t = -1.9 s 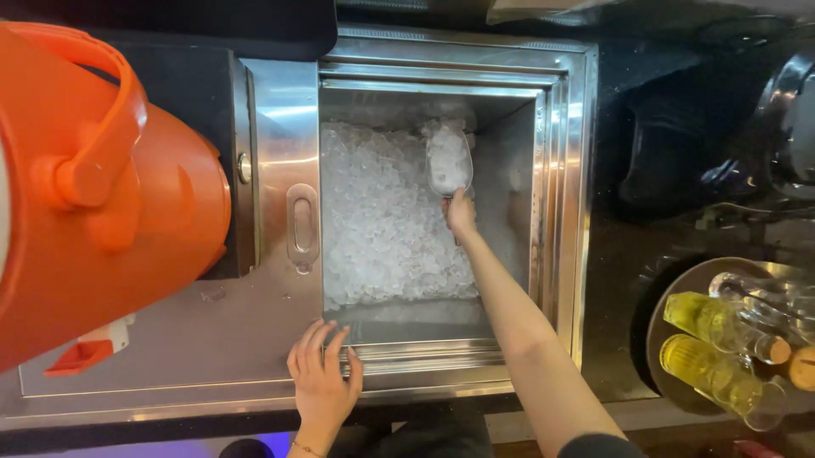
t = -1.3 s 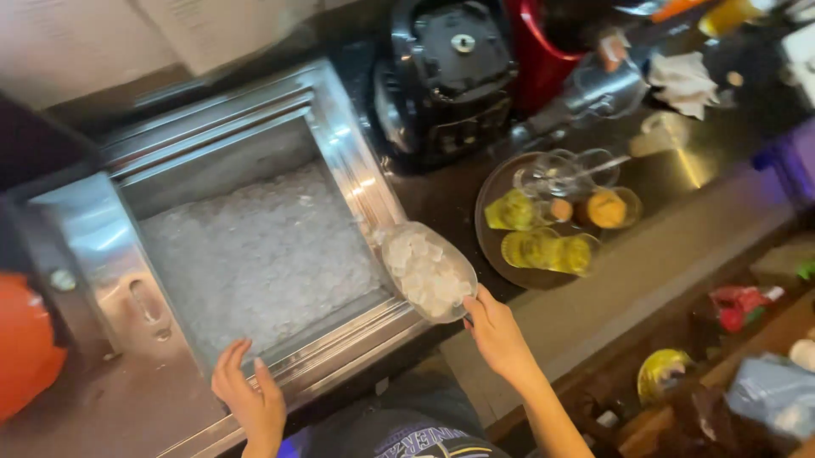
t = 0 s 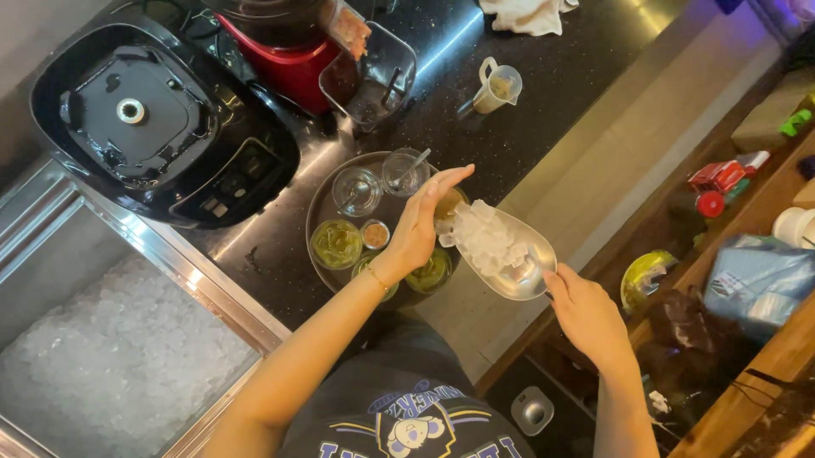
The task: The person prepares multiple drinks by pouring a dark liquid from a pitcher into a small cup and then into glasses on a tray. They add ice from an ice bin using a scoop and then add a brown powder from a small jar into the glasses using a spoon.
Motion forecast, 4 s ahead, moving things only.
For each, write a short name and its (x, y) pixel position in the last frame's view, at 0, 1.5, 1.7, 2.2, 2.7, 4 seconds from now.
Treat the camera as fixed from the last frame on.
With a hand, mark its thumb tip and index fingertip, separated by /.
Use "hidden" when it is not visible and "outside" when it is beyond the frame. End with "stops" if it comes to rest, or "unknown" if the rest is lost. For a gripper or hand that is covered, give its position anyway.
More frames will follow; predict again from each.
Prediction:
metal ice scoop: (506, 254) (517, 254) (522, 248) (529, 226) (528, 234) (483, 189)
left hand: (431, 184)/(468, 172) (414, 220)/(425, 191) (427, 245)/(444, 218) (434, 256)/(437, 238) (448, 264)/(452, 241) (283, 297)/(257, 283)
right hand: (550, 273)/(548, 282) (561, 270)/(558, 280) (567, 266)/(564, 274) (575, 244)/(572, 259) (574, 250)/(570, 267) (530, 184)/(565, 197)

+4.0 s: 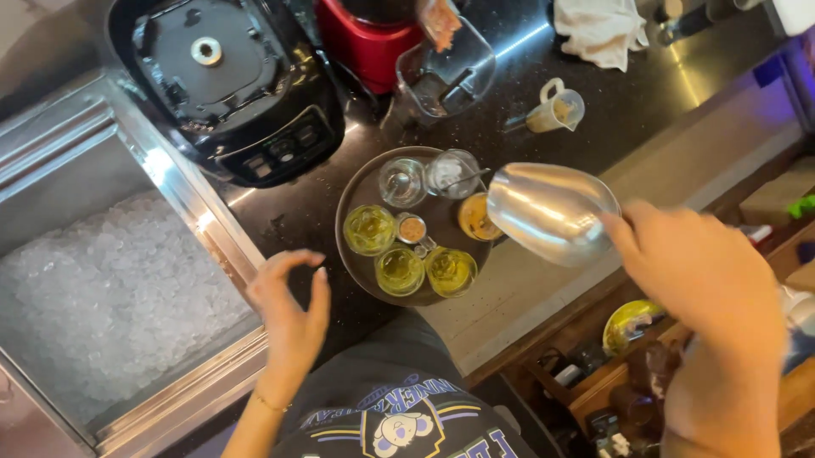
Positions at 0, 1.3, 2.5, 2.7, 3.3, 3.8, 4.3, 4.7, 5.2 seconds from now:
metal ice scoop: (554, 214) (218, 231) (528, 257) (530, 237) (540, 227) (516, 228) (505, 219) (347, 336) (245, 273)
left hand: (322, 274)/(303, 255) (101, 426)/(71, 410) (435, 164)/(468, 140) (447, 150)/(480, 134) (420, 149)/(437, 122) (398, 204)/(394, 175) (395, 195)/(388, 176) (222, 280)/(215, 262) (108, 430)/(78, 419)
right hand: (610, 221)/(636, 241) (245, 259)/(247, 269) (573, 294)/(565, 311) (577, 266)/(572, 281) (591, 251)/(580, 251) (573, 248)/(587, 260) (559, 234)/(579, 243) (410, 356)/(424, 344) (252, 279)/(252, 294)

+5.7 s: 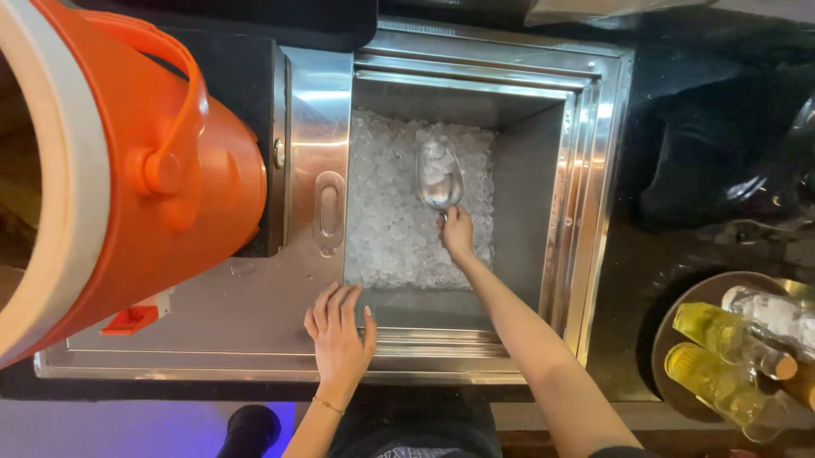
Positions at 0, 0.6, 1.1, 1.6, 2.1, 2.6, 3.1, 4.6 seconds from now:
metal ice scoop: (439, 174) (565, 264) (713, 294) (686, 266) (694, 274) (725, 281) (723, 280) (693, 287)
left hand: (366, 310)/(357, 287) (431, 254)/(434, 225) (777, 220)/(789, 196) (780, 199)/(782, 183) (788, 196)/(789, 182) (786, 197)/(784, 184) (785, 197)/(783, 185) (604, 248)/(608, 236)
right hand: (452, 207)/(445, 214) (641, 317)/(619, 320) (805, 345)/(781, 366) (800, 302)/(783, 322) (812, 308)/(783, 308) outside/(812, 344) outside/(812, 338) outside/(792, 347)

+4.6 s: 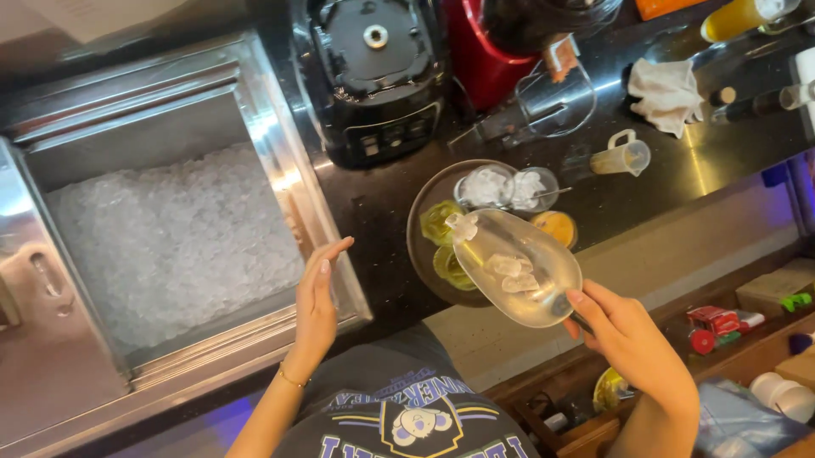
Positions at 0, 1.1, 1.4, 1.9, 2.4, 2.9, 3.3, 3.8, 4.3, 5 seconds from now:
metal ice scoop: (517, 267) (550, 245) (538, 245) (536, 247) (543, 247) (303, 275) (223, 236) stops
left hand: (322, 263)/(348, 248) (274, 302)/(305, 281) (282, 302)/(312, 283) (284, 300)/(313, 281) (279, 301)/(310, 281) (143, 364)/(164, 328) (173, 388)/(171, 358) (286, 336)/(283, 316) (459, 269)/(446, 250) (545, 281)/(535, 222)
right hand: (573, 294)/(564, 310) (572, 295)/(563, 321) (561, 293)/(554, 320) (558, 294)/(548, 316) (562, 300)/(553, 322) (319, 321)/(325, 315) (275, 389)/(268, 362) (580, 323)/(585, 311) (631, 174)/(631, 163) (548, 251)/(547, 234)

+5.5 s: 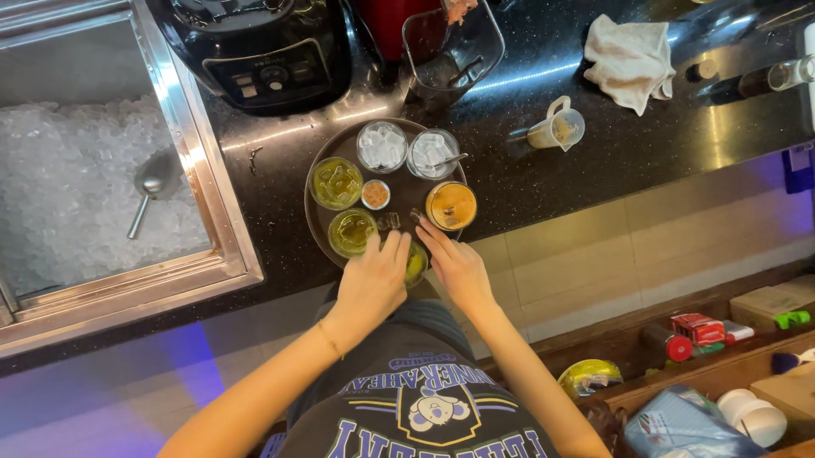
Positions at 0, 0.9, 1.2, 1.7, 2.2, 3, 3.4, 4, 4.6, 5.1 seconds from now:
glass of yellow-green drink: (406, 261) (366, 309) (351, 312) (319, 329) (381, 305) hidden hidden (378, 261) (398, 252) (398, 252)
small glass jar with brown contents: (374, 195) (374, 195) (374, 195) (374, 195) (374, 195) (357, 205) (349, 211) (394, 221) (418, 290) (535, 263)
round cork lid: (374, 193) (374, 193) (374, 193) (374, 193) (374, 193) hidden hidden (417, 217) (430, 303) (644, 161)
a few loose ice cubes: (401, 219) (408, 232) (410, 237) (270, 256) hidden hidden hidden hidden hidden hidden
left hand: (395, 287)/(402, 235) (363, 345)/(350, 280) (347, 347)/(328, 283) (298, 366)/(274, 313) (348, 331)/(358, 284) (382, 300)/(369, 261) (382, 296)/(372, 263) (357, 300)/(349, 265) (419, 322)/(423, 273) (562, 285)/(582, 239)
right hand: (434, 260)/(420, 230) (393, 237)/(392, 219) (401, 245)/(399, 228) (197, 313)/(186, 239) (435, 312)/(455, 285) (351, 226)/(335, 201) (353, 226)/(334, 197) (391, 249)/(389, 201) (408, 319)/(437, 280) (630, 167)/(662, 164)

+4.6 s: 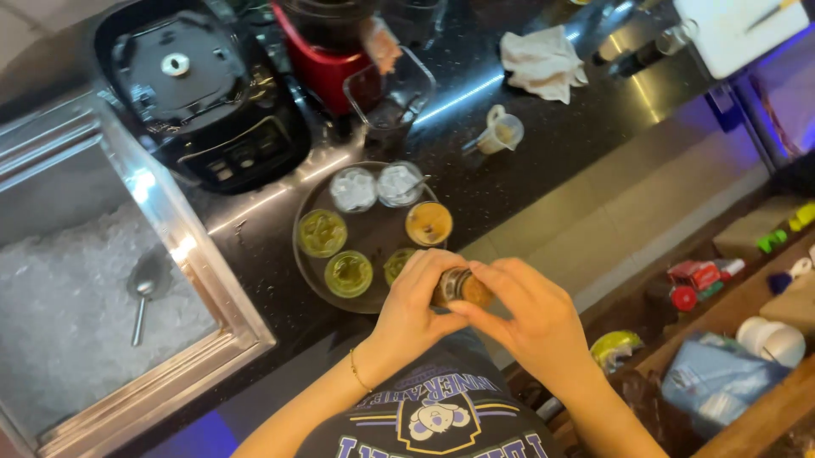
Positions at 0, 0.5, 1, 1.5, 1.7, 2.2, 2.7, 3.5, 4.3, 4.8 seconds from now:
small glass jar with brown contents: (456, 289) (528, 251) (546, 217) (516, 235) (491, 257) (429, 261) (418, 204) (416, 158) (404, 123) (397, 125)
round cork lid: (476, 290) (606, 130) (575, 119) (575, 119) (575, 119) (575, 119) (575, 119) (575, 119) hidden hidden
thin metal spoon: hidden hidden hidden hidden hidden (390, 176) (474, 181) (466, 166) (448, 125) (455, 130)
left hand: (469, 312)/(462, 266) (580, 247)/(584, 202) (604, 174)/(593, 142) (570, 195)/(550, 181) (536, 224)/(511, 216) (462, 244)/(435, 241) (450, 209)/(415, 193) (465, 182)/(436, 145) (455, 168)/(450, 126) (446, 169)/(425, 99)
right hand: (462, 309)/(479, 265) (598, 137)/(624, 127) (603, 124)/(615, 98) (482, 143)/(474, 118) (391, 197)/(363, 168) (395, 160)/(385, 159) (505, 137)/(499, 137) (457, 158)/(455, 148) (435, 98)/(446, 102) (441, 116)/(451, 114)

